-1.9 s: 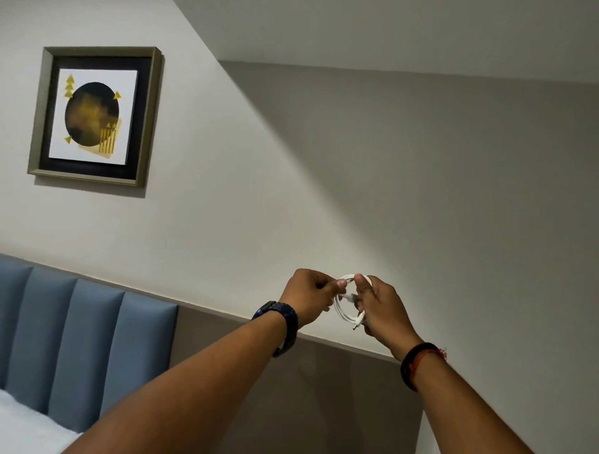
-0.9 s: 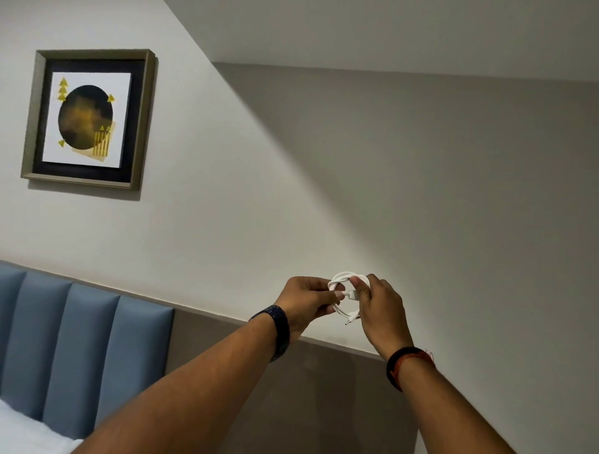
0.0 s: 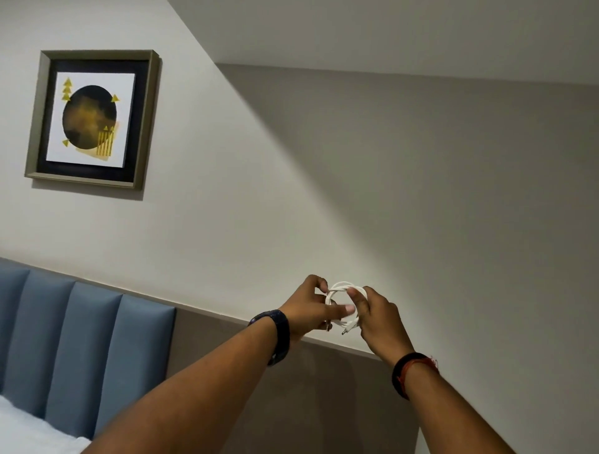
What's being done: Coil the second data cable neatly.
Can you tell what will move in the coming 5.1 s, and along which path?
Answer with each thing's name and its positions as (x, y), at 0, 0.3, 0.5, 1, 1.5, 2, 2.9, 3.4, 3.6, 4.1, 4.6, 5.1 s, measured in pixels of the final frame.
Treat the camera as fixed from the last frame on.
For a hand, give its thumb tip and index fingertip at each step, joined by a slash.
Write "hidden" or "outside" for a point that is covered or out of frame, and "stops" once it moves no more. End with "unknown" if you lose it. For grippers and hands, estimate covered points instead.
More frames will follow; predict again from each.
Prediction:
coiled white data cable: (345, 303) (354, 307) (351, 304) (346, 293) (350, 295) (350, 303) (358, 302) (347, 312) (343, 310) (352, 313) (356, 315) (363, 361)
left hand: (351, 306)/(332, 295) (334, 303)/(334, 296) (332, 297)/(335, 293) (325, 287)/(335, 282) (329, 292)/(336, 286) (330, 306)/(338, 292) (335, 299)/(343, 291) (323, 306)/(336, 298) (324, 304)/(333, 298) (333, 303)/(312, 305) (352, 303)/(342, 304) (357, 347)/(356, 352)
right hand: (351, 286)/(353, 304) (354, 294)/(354, 308) (345, 299)/(351, 308) (356, 314)/(355, 302) (362, 306)/(358, 305) (358, 306)/(354, 312) (354, 302)/(351, 288) (358, 328)/(351, 303) (360, 328)/(356, 307) (366, 327)/(360, 312) (370, 328)/(364, 313) (377, 370)/(374, 354)

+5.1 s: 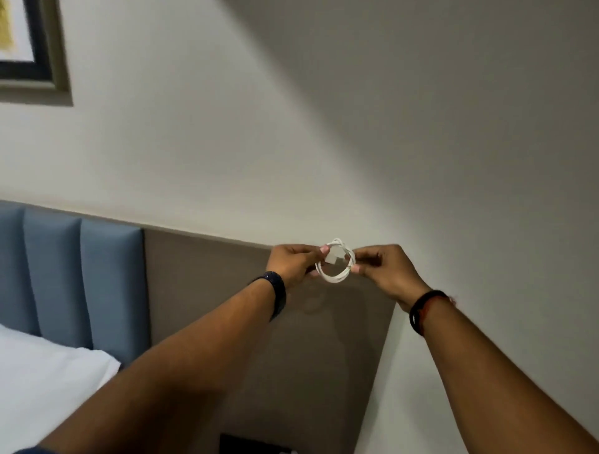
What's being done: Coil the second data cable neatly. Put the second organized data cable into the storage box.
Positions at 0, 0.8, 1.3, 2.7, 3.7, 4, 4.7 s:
coiled white data cable: (335, 261) outside outside outside stops
left hand: (328, 248)/(327, 253) outside outside outside outside outside outside
right hand: (349, 269)/(347, 255) outside outside outside outside outside outside

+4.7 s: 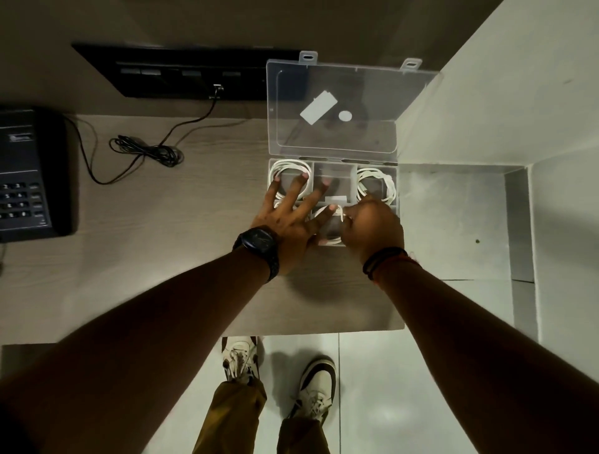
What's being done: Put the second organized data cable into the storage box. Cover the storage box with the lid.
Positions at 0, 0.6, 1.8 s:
clear plastic storage box lid: (339, 110) (342, 116) (331, 205)
left hand: (321, 237)/(335, 202) (268, 60)/(277, 87) (296, 253)/(293, 222)
right hand: (347, 210)/(347, 209) (444, 63)/(415, 109) (369, 251)/(361, 227)

